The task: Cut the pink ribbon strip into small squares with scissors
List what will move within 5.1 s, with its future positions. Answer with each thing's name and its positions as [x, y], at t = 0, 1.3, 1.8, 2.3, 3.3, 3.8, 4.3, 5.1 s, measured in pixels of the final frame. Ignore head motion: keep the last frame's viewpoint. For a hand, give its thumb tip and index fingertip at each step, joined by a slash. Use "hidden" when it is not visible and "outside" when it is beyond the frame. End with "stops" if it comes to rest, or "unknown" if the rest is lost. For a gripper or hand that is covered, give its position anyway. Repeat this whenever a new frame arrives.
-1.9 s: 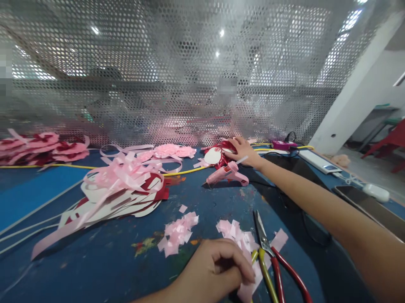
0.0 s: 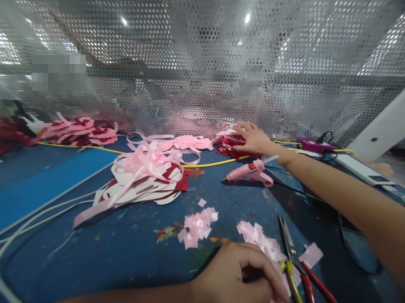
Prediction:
bunch of pink ribbon rosettes: [190, 143] [190, 143] [179, 147] [186, 141] [221, 136] [222, 138] [222, 139] hidden
left hand: [272, 295]/outside outside unknown
right hand: [235, 147]/[232, 131] [204, 142]/[189, 122] [183, 153]/[181, 146] [181, 142]/[177, 136] [225, 133]/[222, 126] unknown

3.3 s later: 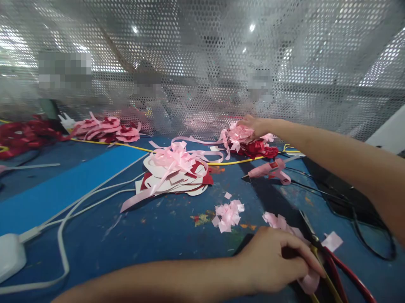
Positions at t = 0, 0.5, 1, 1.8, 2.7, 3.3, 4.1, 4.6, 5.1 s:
pink ribbon strip: [309, 280] [309, 282] [309, 282] [309, 281] [311, 278] [309, 274] [313, 271] stops
bunch of pink ribbon rosettes: [238, 136] [239, 137] [241, 138] hidden [240, 140] [251, 127] [265, 133] stops
left hand: [304, 268]/[332, 273] [304, 269]/[334, 276] [312, 285]/[332, 283] [301, 270]/[331, 279] [303, 268]/[329, 280] [301, 267]/[333, 276] [307, 265]/[331, 274] [308, 263]/[330, 274] [308, 266]/[328, 276]

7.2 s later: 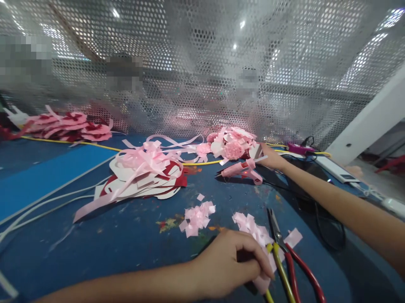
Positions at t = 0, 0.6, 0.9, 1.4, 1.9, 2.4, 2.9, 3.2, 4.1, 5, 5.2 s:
pink ribbon strip: [263, 281] [262, 280] [262, 280] [265, 278] [266, 277] [266, 278] [265, 280] [263, 279] [264, 278] [265, 272] [265, 267]
bunch of pink ribbon rosettes: [229, 141] [229, 141] [229, 141] [229, 141] [229, 141] [229, 141] [228, 138] [225, 141] [227, 136] [255, 139] [261, 145]
pink ribbon rosette with two tails: [234, 150] [234, 150] [234, 150] [234, 150] [235, 159] [228, 151] [220, 148] [220, 152] hidden hidden hidden
left hand: [259, 275]/[275, 285] [259, 273]/[275, 285] [259, 273]/[275, 285] [260, 271]/[275, 280] [266, 272]/[275, 281] [259, 272]/[277, 283] [257, 272]/[276, 283] [257, 272]/[276, 283] [256, 273]/[276, 283] [263, 264]/[272, 270] [262, 254]/[268, 260]

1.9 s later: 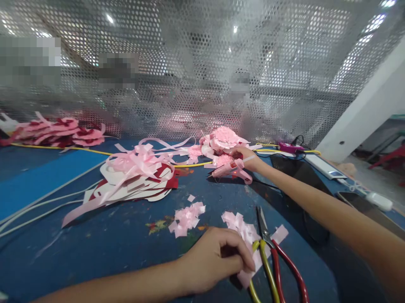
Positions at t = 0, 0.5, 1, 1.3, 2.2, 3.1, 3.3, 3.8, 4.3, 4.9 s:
pink ribbon strip: [247, 274] [247, 274] [246, 276] [244, 276] [246, 274] [247, 269] [247, 264] [243, 241] [239, 241] [242, 245]
bunch of pink ribbon rosettes: [221, 140] [221, 140] [217, 140] [212, 143] [216, 138] [245, 140] [250, 145] stops
pink ribbon rosette with two tails: [225, 161] [219, 152] [212, 150] [212, 154] hidden hidden hidden hidden hidden hidden
left hand: [248, 269]/[255, 276] [242, 269]/[256, 279] [240, 270]/[256, 279] [239, 269]/[256, 278] [240, 270]/[256, 279] [246, 261]/[253, 266] [245, 252]/[250, 256] [232, 217]/[232, 216] [234, 220]/[234, 217] [235, 221]/[237, 219]
right hand: [229, 159]/[228, 155] [225, 153]/[224, 151] [229, 131]/[232, 125] [220, 159]/[212, 148] [223, 152]/[217, 137] [250, 138]/[252, 132] [259, 129]/[262, 125] [278, 178]/[273, 173] [272, 245]/[269, 245] [283, 255]/[279, 251]

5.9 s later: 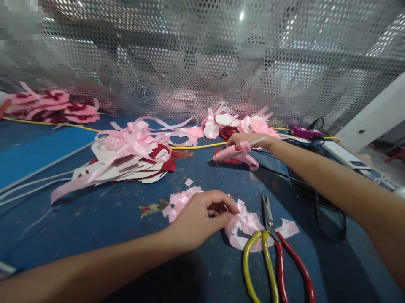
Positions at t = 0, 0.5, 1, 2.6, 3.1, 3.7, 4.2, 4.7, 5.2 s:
scissors with red and yellow handles: [272, 241] [272, 241] [272, 241] [272, 241] [305, 239] [348, 243] [332, 250] [332, 265] [335, 268]
pink ribbon strip: [234, 236] [235, 237] [235, 238] [243, 232] [244, 225] [281, 243] [277, 248] [279, 256] [281, 259]
left hand: [231, 217]/[237, 217] [230, 217]/[238, 218] [230, 217]/[238, 218] [240, 211]/[239, 209] [250, 225]/[238, 194] [303, 220]/[286, 191] [299, 226]/[281, 198] [298, 236]/[286, 210] [302, 240]/[283, 223]
right hand: [233, 155]/[232, 155] [233, 154]/[232, 151] [235, 154]/[225, 152] outside/[319, 298] [357, 278]/[339, 257] [330, 248]/[342, 239] [326, 265]/[341, 255] [318, 275]/[355, 283] [321, 279]/[364, 290]

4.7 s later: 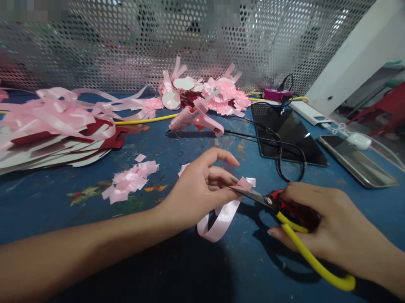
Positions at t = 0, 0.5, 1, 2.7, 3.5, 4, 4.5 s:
scissors with red and yellow handles: [282, 214] [284, 215] [286, 219] [307, 242] [317, 227] [323, 217] hidden
pink ribbon strip: [223, 218] [225, 220] [223, 226] [237, 237] [235, 235] [233, 226] [218, 209]
left hand: [246, 193]/[235, 169] [248, 197]/[231, 183] [248, 203]/[234, 170] [273, 228]/[259, 228] [272, 222]/[248, 226] [262, 203]/[262, 206] [245, 183]/[226, 181]
right hand: [267, 226]/[298, 225] [268, 229]/[305, 228] [270, 231]/[304, 233] [354, 282]/[285, 253] unknown

